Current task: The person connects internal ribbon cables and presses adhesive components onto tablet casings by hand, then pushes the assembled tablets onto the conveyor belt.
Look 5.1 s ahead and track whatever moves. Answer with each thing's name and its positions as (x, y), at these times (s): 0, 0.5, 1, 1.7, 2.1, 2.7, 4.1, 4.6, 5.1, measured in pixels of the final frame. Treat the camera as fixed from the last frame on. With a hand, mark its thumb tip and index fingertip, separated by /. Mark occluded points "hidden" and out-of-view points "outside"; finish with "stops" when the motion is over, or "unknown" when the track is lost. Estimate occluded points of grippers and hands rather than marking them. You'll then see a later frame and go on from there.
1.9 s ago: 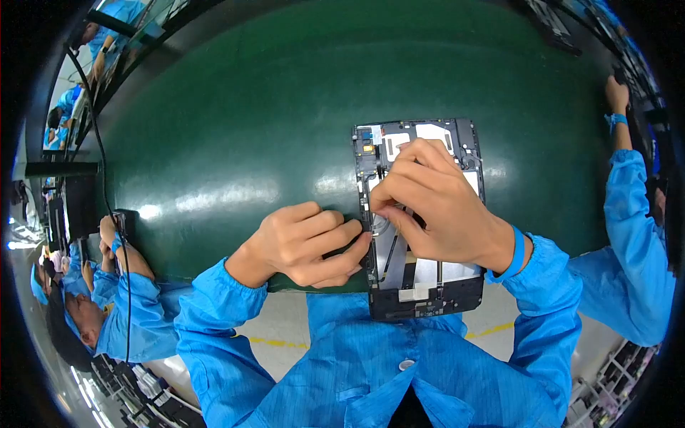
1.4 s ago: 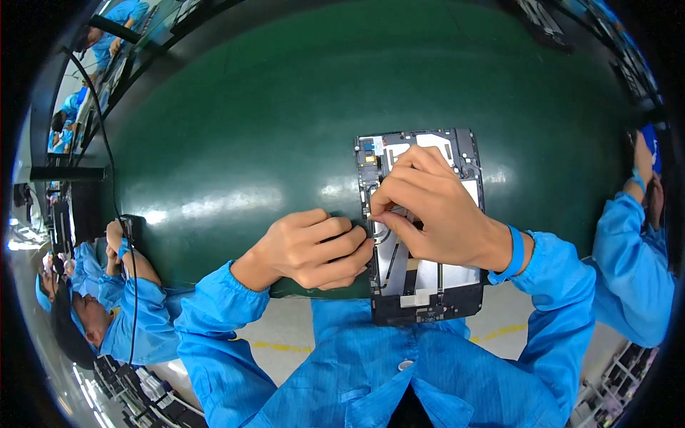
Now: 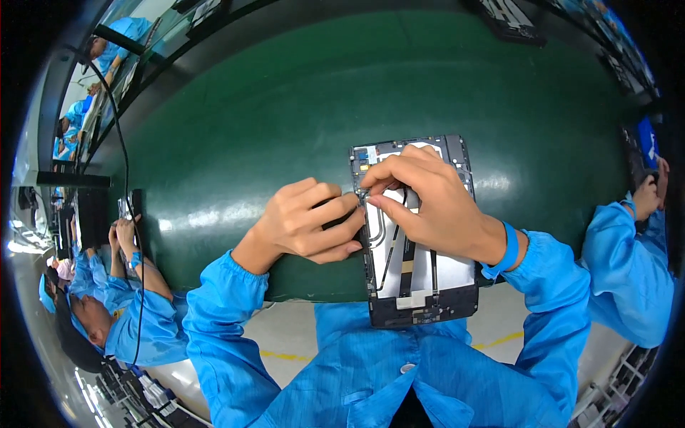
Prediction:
open tablet casing with ribbon cables: (415, 230) (405, 237) (403, 243) (383, 261) (384, 264) (374, 269) (325, 112) (234, 48) (177, 86)
open tablet casing with ribbon cables: (508, 19) (508, 19) (508, 19) (508, 19) (508, 19) (508, 19) (508, 19) outside outside
left hand: (358, 238)/(359, 214) (358, 257)/(359, 225) (361, 237)/(360, 209) (362, 237)/(366, 199) (368, 230)/(377, 199) (372, 231)/(382, 199) (351, 178)/(377, 141) (233, 86)/(237, 69) (286, 97)/(297, 89)
right hand: (378, 203)/(373, 189) (375, 201)/(370, 187) (378, 189)/(372, 171) (386, 187)/(378, 170) (390, 188)/(387, 171) (402, 179)/(408, 172) (452, 45)/(456, 22) (418, 27)/(428, 5) (440, 25)/(438, 7)

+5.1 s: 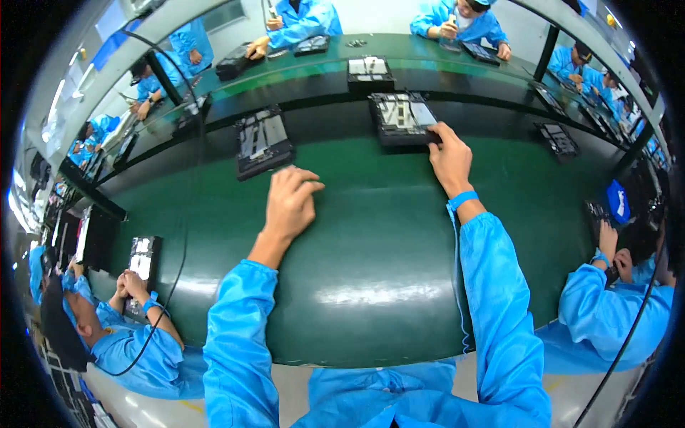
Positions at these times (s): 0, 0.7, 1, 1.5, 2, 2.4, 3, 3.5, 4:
open tablet casing with ribbon cables: (404, 118) (396, 285) (375, 317) (385, 308) (402, 306) stops
left hand: (307, 192)/(317, 188) (355, 222)/(362, 205) (383, 246)/(394, 210) (362, 285)/(379, 236) unknown
right hand: (428, 143)/(428, 127) (439, 336)/(432, 327) (456, 255)/(460, 249) (407, 259)/(404, 244) (417, 274)/(421, 268) (412, 270)/(416, 265) (425, 271)/(419, 258) (413, 265)/(417, 258) (417, 264)/(418, 260)

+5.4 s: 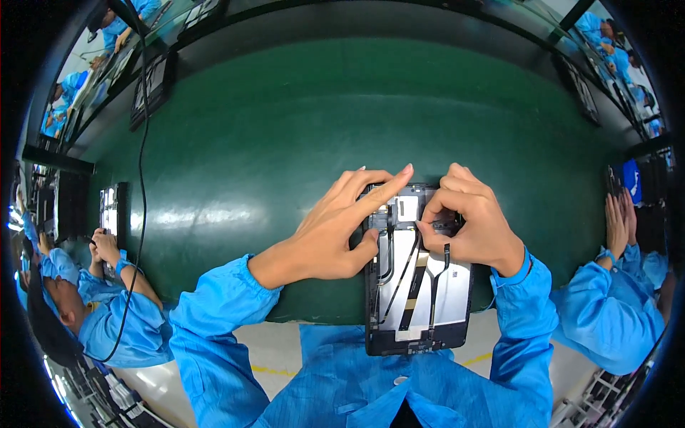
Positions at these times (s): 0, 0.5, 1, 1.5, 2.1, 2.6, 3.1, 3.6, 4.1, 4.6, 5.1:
left hand: (364, 236)/(411, 171) (352, 258)/(374, 244) (359, 267)/(372, 240) (367, 267)/(372, 238) (363, 263)/(375, 243) (349, 264)/(365, 252) (386, 276)/(395, 249) (406, 296)/(427, 263) (409, 277)/(432, 253) (421, 299)/(438, 257) (422, 302)/(432, 252)
right hand: (430, 231)/(437, 224) (431, 249)/(434, 244) (434, 259)/(437, 248) (444, 241)/(450, 233) (460, 245)/(463, 237) (460, 240)/(466, 238) (454, 227)/(463, 222) (455, 235)/(474, 228) (453, 238)/(473, 229) (452, 243)/(467, 234) (434, 220)/(440, 211)

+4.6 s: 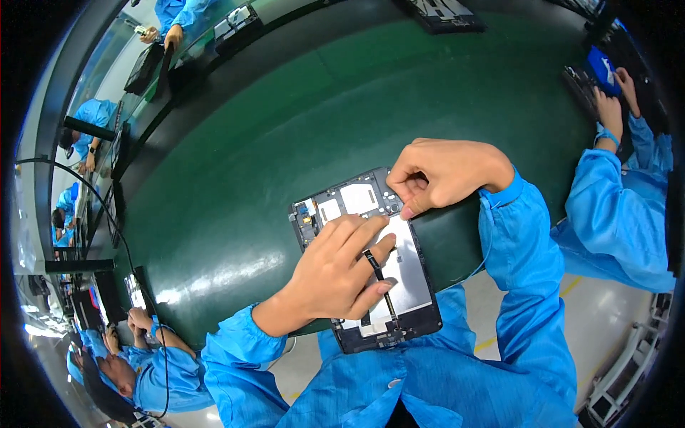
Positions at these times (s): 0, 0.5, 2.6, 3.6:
left hand: (390, 286)/(393, 240) (400, 288)/(387, 237) (394, 268)/(395, 240) (367, 266)/(365, 236)
right hand: (409, 220)/(423, 204) (377, 205)/(384, 194) (401, 214)/(366, 176) (388, 205)/(367, 176)

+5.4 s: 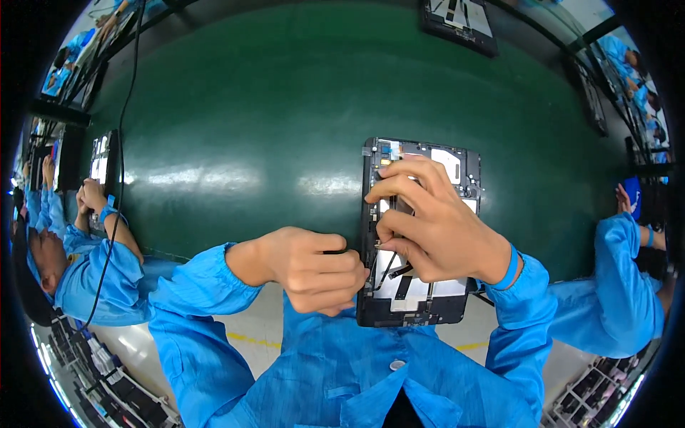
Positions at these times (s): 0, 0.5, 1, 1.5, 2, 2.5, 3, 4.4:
open tablet casing with ribbon cables: (417, 232) (411, 222) (436, 227) (454, 228) (460, 232) (461, 232) (461, 234) (457, 210)
left hand: (354, 294)/(356, 270) (354, 298)/(354, 274) (358, 299)/(364, 276) (363, 282)/(367, 252) (364, 276)/(369, 247) (362, 273)/(366, 245) (362, 256)/(366, 228) (359, 230)/(376, 188)
right hand: (394, 247)/(396, 234) (415, 254)/(404, 243) (399, 246)/(395, 240) (409, 223)/(392, 210) (398, 213)/(398, 203) (397, 214)/(395, 204) (389, 206)/(393, 186) (394, 176)/(391, 156)

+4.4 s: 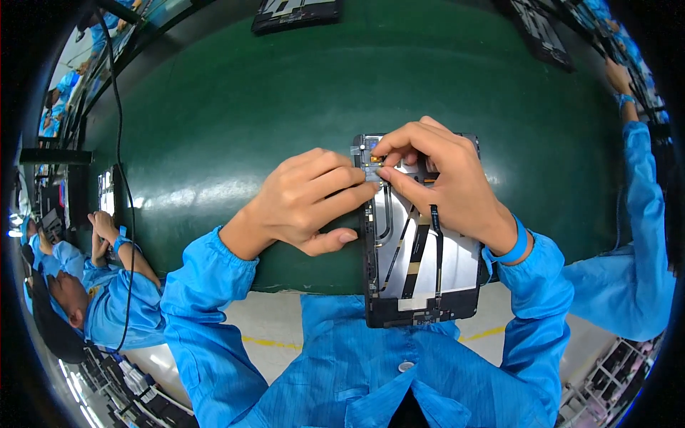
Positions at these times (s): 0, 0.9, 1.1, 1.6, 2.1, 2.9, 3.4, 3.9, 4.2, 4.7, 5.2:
open tablet casing with ribbon cables: (420, 230) (495, 162) (498, 42) outside stops
open tablet casing with ribbon cables: (298, 13) (298, 13) (298, 13) (298, 13) outside (413, 237) (430, 268) (423, 263) stops
left hand: (357, 234)/(371, 188) (401, 250)/(456, 245) (419, 123)/(468, 112) (285, 16)/outside (236, 13)/(240, 12) (361, 339)/(374, 310) (363, 207)/(388, 148) (361, 235)/(414, 162) (359, 238)/(413, 163) (356, 245)/(418, 170) (353, 248)/(413, 171)
right hand: (388, 172)/(381, 152) (515, 93)/(522, 49) (516, 89)/(528, 54) (512, 95)/(522, 60) (508, 91)/(522, 61) (441, 137)/(425, 100) (434, 187)/(432, 179) (418, 198)/(425, 196) (413, 196)/(416, 189) (416, 209)/(422, 206) (420, 216)/(424, 213)

